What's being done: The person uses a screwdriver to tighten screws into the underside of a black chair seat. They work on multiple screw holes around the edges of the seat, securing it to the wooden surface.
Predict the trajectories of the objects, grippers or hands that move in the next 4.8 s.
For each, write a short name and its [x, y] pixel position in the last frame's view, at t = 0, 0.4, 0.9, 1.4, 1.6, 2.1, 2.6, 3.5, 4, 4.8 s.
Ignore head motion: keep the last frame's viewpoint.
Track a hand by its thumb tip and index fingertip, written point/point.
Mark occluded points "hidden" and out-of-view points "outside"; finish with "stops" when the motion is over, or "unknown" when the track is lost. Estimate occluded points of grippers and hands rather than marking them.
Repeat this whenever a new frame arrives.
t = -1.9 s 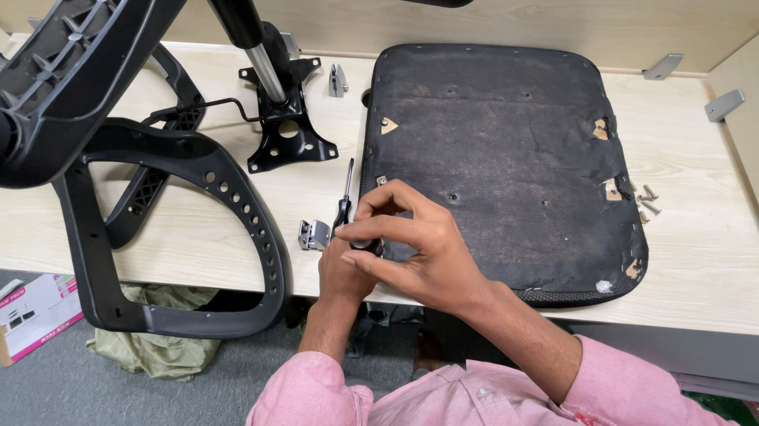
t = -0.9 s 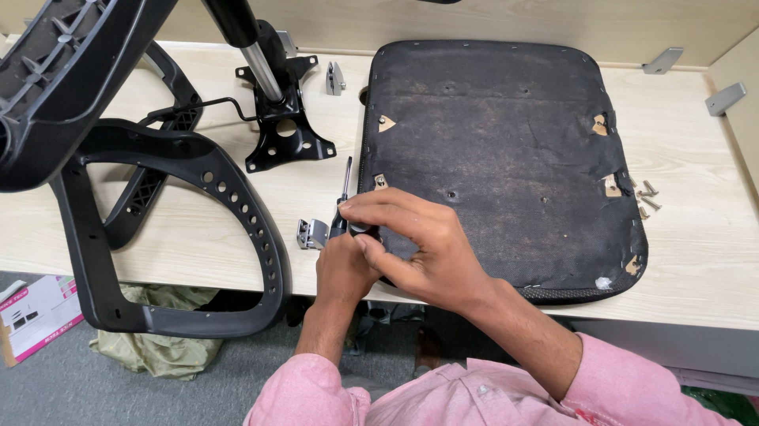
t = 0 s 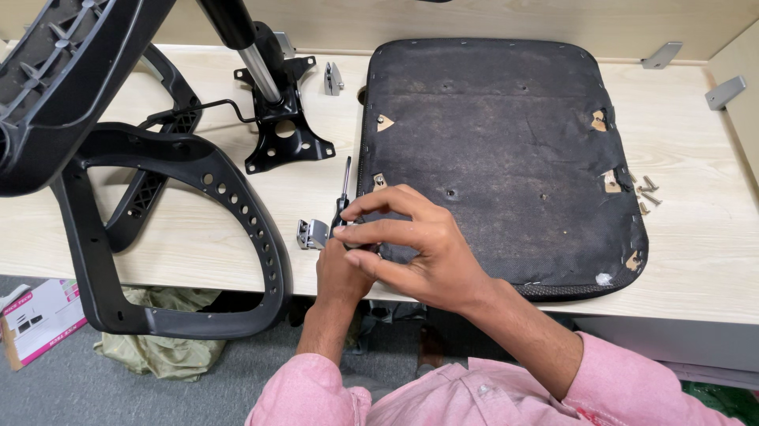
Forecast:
red and black screwdriver: [359, 241] [362, 244] [357, 237] [368, 231] [364, 235] [365, 240] [366, 230] [351, 256] [353, 257] [359, 241]
left hand: [379, 238]/[374, 237] [384, 248]/[373, 237] [378, 246]/[373, 247] [383, 256]/[368, 262] [380, 255]/[369, 256] [385, 249]/[379, 249] [386, 259]/[373, 252] [374, 260]/[368, 235] [374, 260]/[368, 240] [377, 255]/[373, 247]
right hand: [355, 261]/[343, 236] [354, 258]/[343, 233] [359, 254]/[339, 218] [365, 236]/[340, 208] [351, 249]/[334, 220] [359, 251]/[334, 226] [359, 246]/[343, 205] [336, 275]/[324, 243] [339, 278]/[328, 244] [357, 251]/[340, 222]

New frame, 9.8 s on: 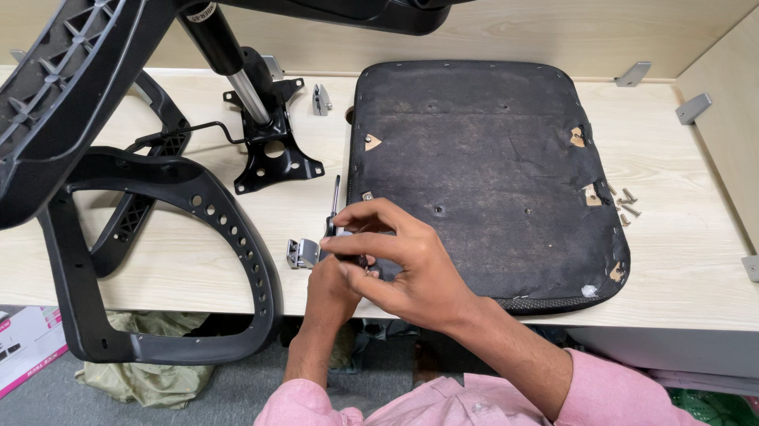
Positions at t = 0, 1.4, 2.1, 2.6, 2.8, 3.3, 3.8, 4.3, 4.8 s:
red and black screwdriver: [351, 257] [345, 246] [349, 238] [357, 231] [352, 233] [357, 235] stops
right hand: [351, 270]/[328, 246] [349, 266]/[329, 229] [342, 267]/[328, 246] [349, 255]/[329, 227] [353, 246]/[334, 203] [348, 246]/[333, 220] [352, 242]/[337, 205] [356, 243]/[336, 211] [359, 245]/[329, 213]

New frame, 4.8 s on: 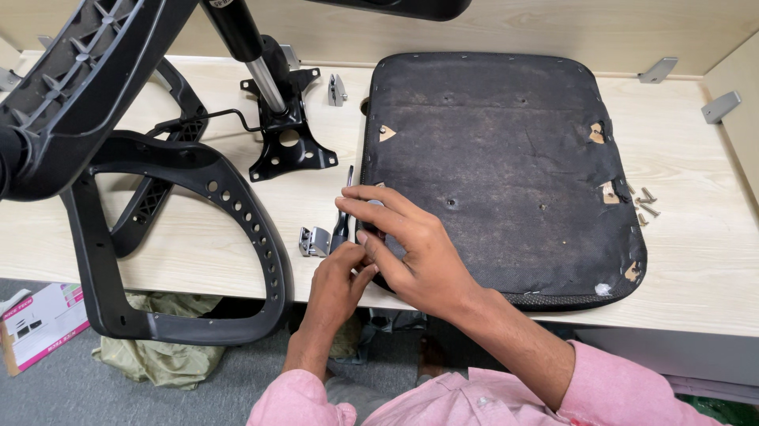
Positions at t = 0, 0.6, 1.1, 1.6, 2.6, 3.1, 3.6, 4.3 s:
right hand: [369, 236]/[340, 203] [368, 246]/[338, 210] [371, 244]/[337, 210] [365, 246]/[337, 211] [365, 232]/[334, 200] [360, 246]/[324, 212] [351, 254]/[332, 208] [363, 246]/[336, 192]

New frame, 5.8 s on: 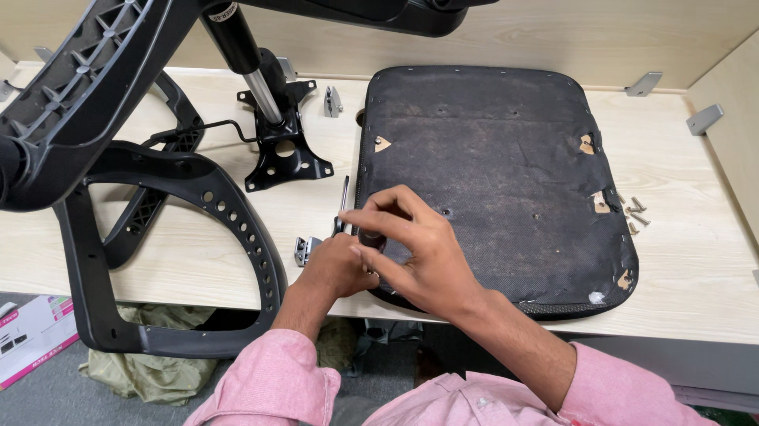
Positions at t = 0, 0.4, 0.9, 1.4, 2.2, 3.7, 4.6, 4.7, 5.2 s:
red and black screwdriver: [371, 239] [369, 231] [367, 217] [367, 218] [377, 225] [379, 234] [380, 233] [384, 230] [370, 236]
left hand: [371, 278]/[366, 268] [378, 272]/[366, 266] [384, 269]/[371, 265] [385, 270]/[375, 262] [386, 270]/[377, 265] [387, 268]/[375, 272] [385, 270]/[374, 258] [384, 273]/[379, 259] [387, 265]/[374, 244]
right hand: [360, 252]/[344, 217] [362, 248]/[349, 208] [367, 227]/[353, 185] [370, 224]/[352, 189] [354, 230]/[344, 201] [349, 237]/[351, 187] [351, 235]/[347, 184] [356, 229]/[352, 180] [346, 244]/[342, 186]

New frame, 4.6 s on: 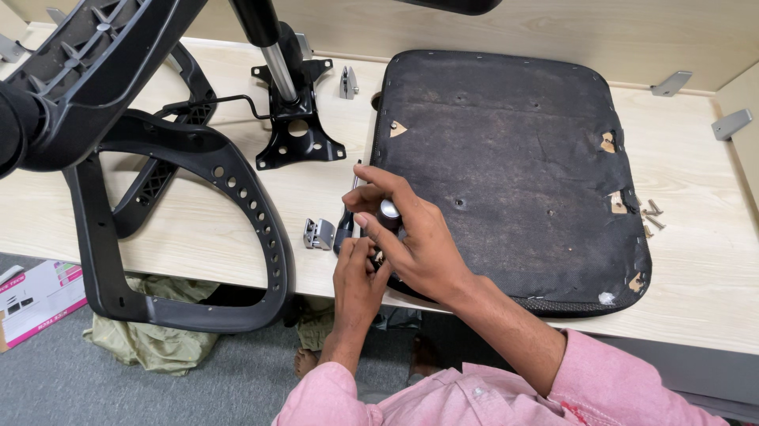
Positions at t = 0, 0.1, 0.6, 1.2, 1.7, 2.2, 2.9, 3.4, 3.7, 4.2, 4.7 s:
red and black screwdriver: [387, 221] [391, 218] [376, 223] [397, 208] [454, 205] [470, 205] [498, 182] [518, 197] [538, 193] [607, 180] [679, 178]
small metal screw: hidden hidden hidden hidden [385, 252] [377, 246] [399, 241] [480, 221] [499, 209] [553, 189] [628, 190]
left hand: [389, 259]/[378, 247] [388, 262]/[383, 248] [392, 254]/[380, 233] [386, 261]/[381, 252] [390, 253]/[374, 258] [382, 249]/[373, 262] [400, 249]/[387, 241] [485, 224]/[485, 220] [507, 213]/[502, 212] [502, 208]/[478, 188] [444, 201]/[424, 187]
right hand: [359, 220]/[358, 168] [364, 214]/[363, 165] [354, 229]/[353, 169] [376, 206]/[380, 157] [461, 160]/[473, 129] [488, 162]/[497, 146] [504, 193]/[505, 196] [491, 220]/[497, 219] [514, 208]/[501, 212] [566, 190]/[565, 191] [630, 193]/[634, 195]

